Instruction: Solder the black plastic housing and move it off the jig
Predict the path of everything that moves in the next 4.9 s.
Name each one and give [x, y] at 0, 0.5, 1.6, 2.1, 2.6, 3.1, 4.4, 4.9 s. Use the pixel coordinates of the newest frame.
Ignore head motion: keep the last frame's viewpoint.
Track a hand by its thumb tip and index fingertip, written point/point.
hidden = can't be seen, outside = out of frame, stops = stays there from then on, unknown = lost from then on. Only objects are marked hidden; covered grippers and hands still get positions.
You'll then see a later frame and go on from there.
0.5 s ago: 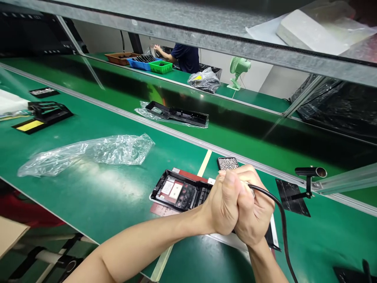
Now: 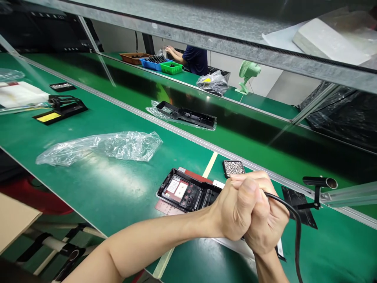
yellow-handled soldering iron with black cord: [254, 200] [263, 211] [239, 210] [234, 209] stops
left hand: [264, 184]/[266, 210] [276, 197]/[267, 223] [216, 209]/[209, 201] stops
right hand: [249, 191]/[236, 189] [265, 194]/[238, 191] [290, 201]/[270, 217] [282, 201]/[263, 217] [279, 198]/[262, 215] [282, 198]/[262, 216] [281, 201]/[264, 219] [282, 203]/[262, 219]

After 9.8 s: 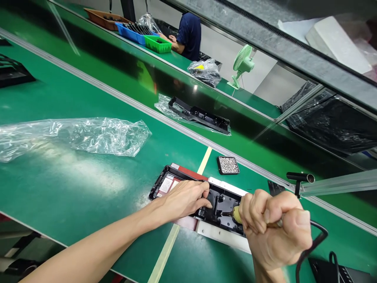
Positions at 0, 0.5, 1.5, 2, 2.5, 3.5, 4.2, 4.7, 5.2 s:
right hand: [297, 206]/[271, 225] [292, 202]/[269, 221] [295, 201]/[270, 222] [294, 200]/[272, 221] [294, 199]/[271, 220] [288, 202]/[270, 222] [291, 199]/[273, 219] [294, 201]/[276, 221] [290, 198]/[271, 223]

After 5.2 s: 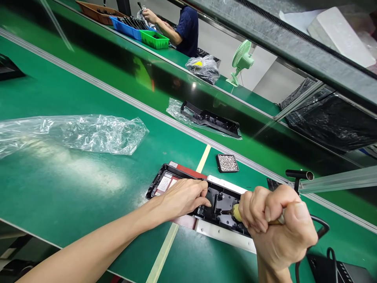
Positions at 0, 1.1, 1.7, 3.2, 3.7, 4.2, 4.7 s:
yellow-handled soldering iron with black cord: [242, 212] [238, 213] [239, 216] [256, 195] [250, 192] [262, 188] [261, 188]
right hand: [292, 196]/[272, 221] [287, 198]/[266, 220] [293, 213]/[273, 235] [299, 173]/[286, 192] [286, 167]/[272, 187] [278, 164]/[264, 184] [275, 164]/[263, 184]

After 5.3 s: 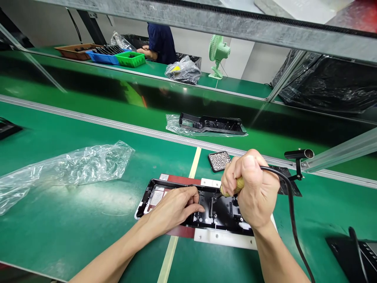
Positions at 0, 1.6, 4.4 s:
left hand: [204, 207]/[194, 206] [226, 143]/[233, 169] unknown
right hand: [244, 157]/[239, 180] [233, 155]/[222, 168] unknown

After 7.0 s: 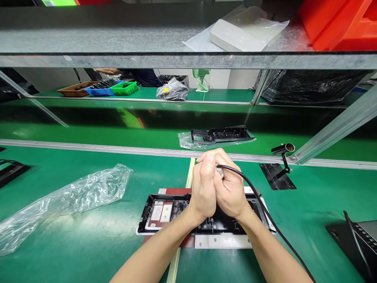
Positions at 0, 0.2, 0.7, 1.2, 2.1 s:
left hand: [211, 154]/[227, 173] [212, 153]/[228, 174] [210, 153]/[224, 171] [210, 153]/[229, 175] [213, 152]/[235, 174]

